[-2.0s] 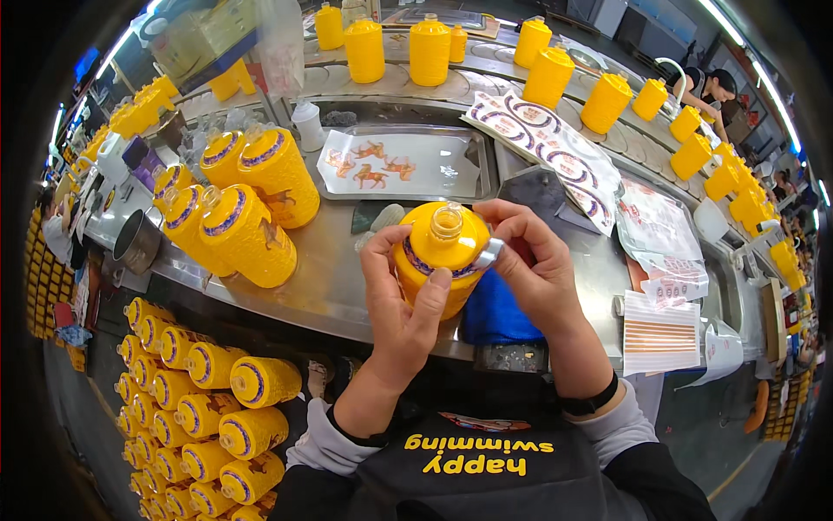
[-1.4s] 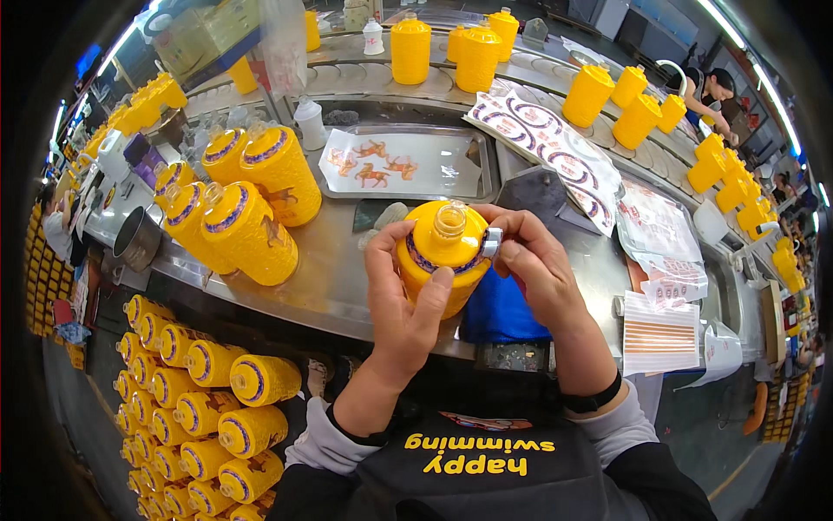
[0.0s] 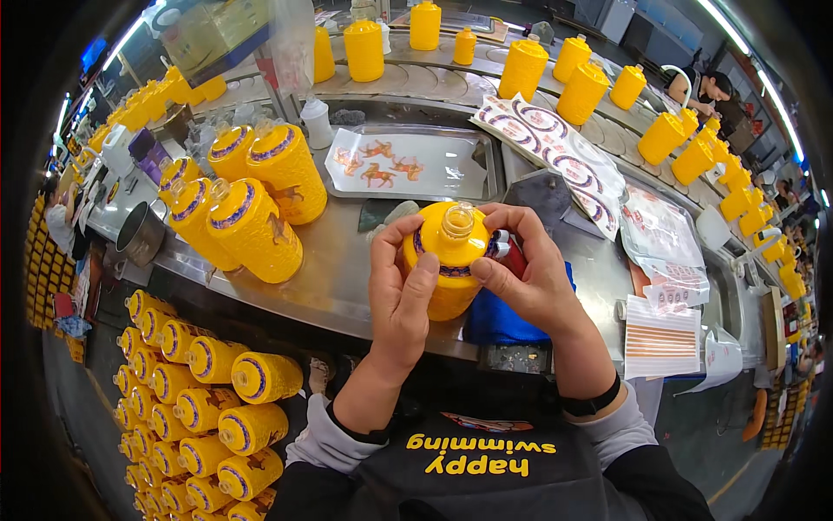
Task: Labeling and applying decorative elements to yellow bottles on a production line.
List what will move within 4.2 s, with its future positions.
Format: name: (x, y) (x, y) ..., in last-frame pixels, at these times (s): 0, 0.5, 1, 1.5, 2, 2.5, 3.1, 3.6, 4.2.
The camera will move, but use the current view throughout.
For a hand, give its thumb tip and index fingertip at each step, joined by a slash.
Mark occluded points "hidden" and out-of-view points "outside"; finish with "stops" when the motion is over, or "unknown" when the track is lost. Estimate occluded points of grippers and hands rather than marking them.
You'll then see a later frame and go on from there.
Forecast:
left hand: (429, 259)/(418, 220) (440, 258)/(420, 219) (439, 269)/(419, 219) (441, 270)/(422, 220) (443, 270)/(422, 221) (439, 294)/(412, 255) (443, 309)/(435, 291) (454, 315)/(451, 297) (441, 311)/(435, 296)

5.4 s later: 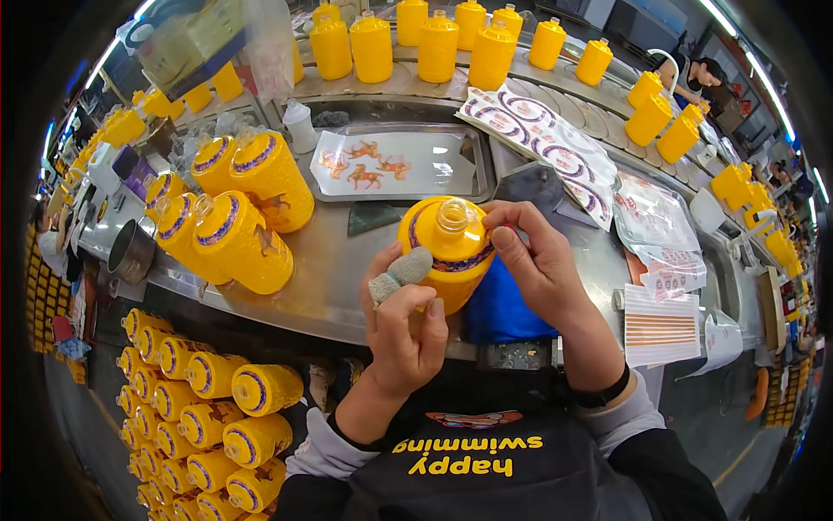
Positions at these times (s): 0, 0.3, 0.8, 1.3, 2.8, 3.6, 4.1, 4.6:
left hand: (435, 300)/(427, 291) (445, 308)/(439, 296) (446, 308)/(445, 296) (434, 288)/(401, 254) (432, 263)/(410, 220) (445, 265)/(413, 221) unknown
right hand: (491, 237)/(489, 223) (473, 267)/(487, 224) (472, 251)/(486, 219) (469, 257)/(490, 231) (481, 257)/(491, 247) (470, 252)/(469, 202) (470, 252)/(470, 203) (474, 247)/(469, 205)

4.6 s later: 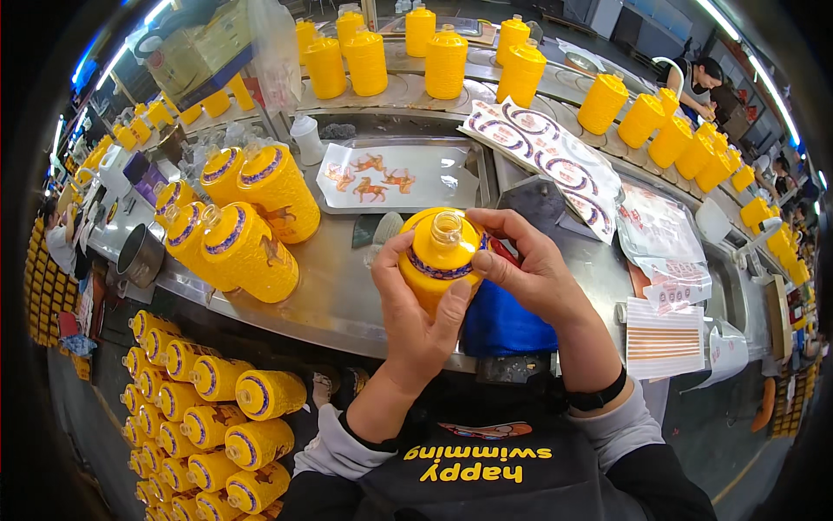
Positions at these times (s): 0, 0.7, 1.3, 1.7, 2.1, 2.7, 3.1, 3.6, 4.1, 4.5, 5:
purple patterned decal strip: (441, 274) (442, 294) (442, 285) (445, 281) (438, 280) (437, 281) (443, 282) (432, 280) (439, 278) stops
small red squeegee: (504, 254) (511, 268) (509, 279) (507, 279) (508, 279) (508, 279) (508, 279) (508, 279) (506, 278) stops
left hand: (461, 281)/(409, 236) (411, 291)/(397, 235) (436, 288)/(417, 228) (438, 278)/(415, 225) (443, 279)/(416, 224) (450, 280)/(413, 224) (446, 281)/(415, 225) (467, 328)/(469, 313) (443, 319)/(438, 295) (402, 273)/(383, 243) (404, 258)/(402, 231)
right hand: (472, 261)/(469, 219) (493, 268)/(484, 237) (468, 298)/(476, 232) stops

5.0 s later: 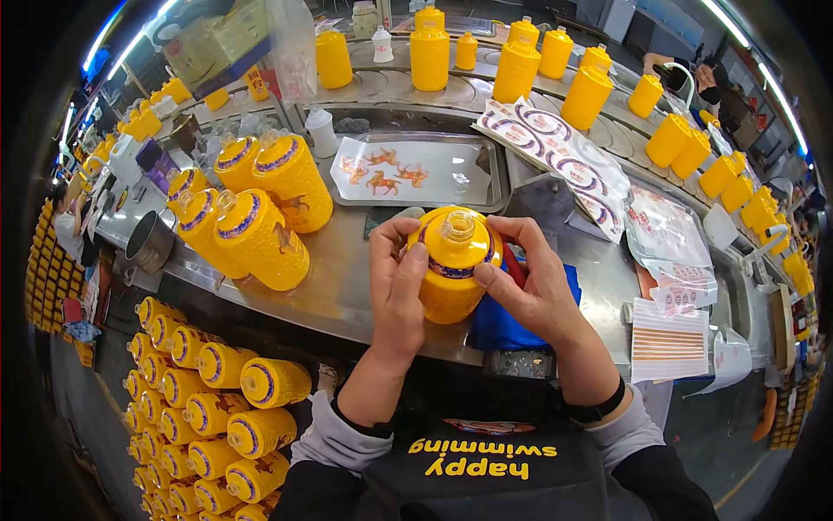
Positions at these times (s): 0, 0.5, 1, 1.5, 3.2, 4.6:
left hand: (417, 247)/(415, 222) (431, 285)/(418, 253) (438, 292)/(425, 265) (439, 294)/(425, 266) unknown
right hand: (476, 271)/(493, 226) (477, 271)/(494, 228) (467, 285)/(491, 225) stops

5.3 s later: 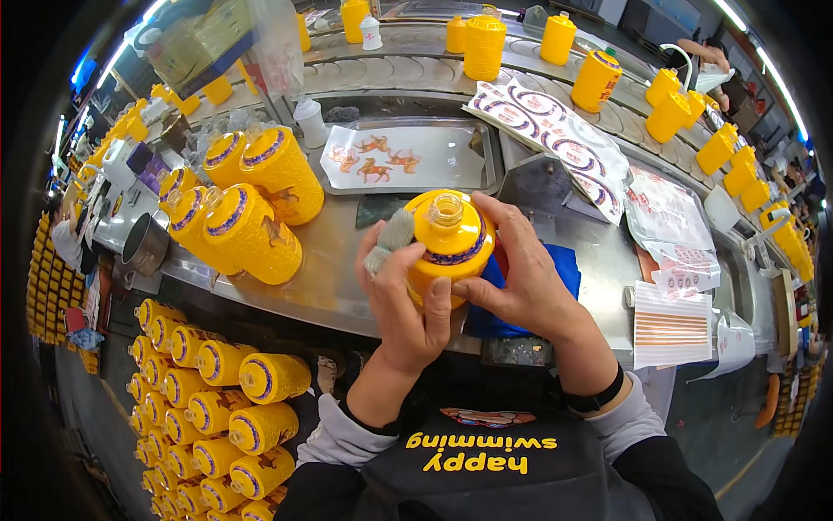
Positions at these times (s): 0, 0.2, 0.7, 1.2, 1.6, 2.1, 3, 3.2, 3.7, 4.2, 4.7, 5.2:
yellow embossed bottle: (448, 247) (445, 248) (446, 235) (462, 256) (448, 250) (444, 250) (446, 249) (443, 248) (451, 265) (441, 249) (442, 220) (448, 247)
left hand: (442, 279)/(413, 246) (439, 294)/(419, 272) (503, 291)/(493, 271) (522, 223)/(482, 204) (405, 239)/(399, 235) (433, 301)/(428, 299) (398, 218)/(402, 223) (419, 293)/(409, 286) (511, 209)/(474, 200) (381, 237)/(388, 240) (507, 260)/(496, 246) (397, 259)/(390, 247)

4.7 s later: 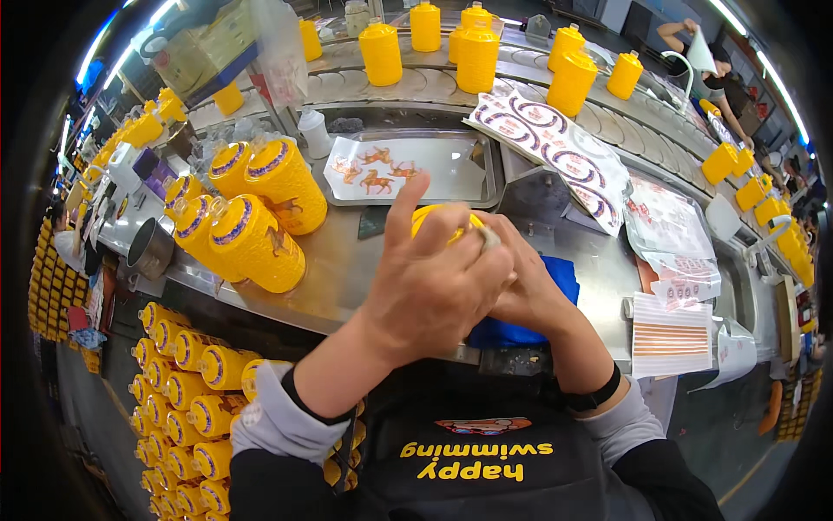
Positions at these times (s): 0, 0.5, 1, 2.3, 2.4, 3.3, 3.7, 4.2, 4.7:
yellow embossed bottle: (440, 232) (445, 258) (485, 265) (544, 254) stops
purple patterned decal strip: (443, 272) (447, 271) (492, 182) (547, 191) (549, 191) (547, 198) (546, 200) (553, 191) (553, 191)
small red squeegee: (496, 266) (499, 266) (547, 279) hidden hidden (581, 283) (580, 287) (614, 274) (606, 285)
brown horse decal: hidden hidden hidden hidden hidden hidden (434, 144) (482, 162) (567, 274)
left hand: (502, 273)/(491, 259) (394, 271)/(389, 258) (444, 227)/(471, 210) (531, 334)/(526, 243) (525, 326)/(528, 242) (447, 146)/(440, 123) (437, 135)/(427, 132) (477, 148)/(478, 140) (544, 299)/(564, 233)
right hand: (456, 295)/(466, 218) (448, 304)/(464, 215) (503, 304)/(534, 209) (571, 274)/(569, 238) (574, 275)/(570, 240) (573, 292)/(574, 250) (569, 299)/(570, 258) (594, 281)/(603, 249) (581, 275)/(589, 269)

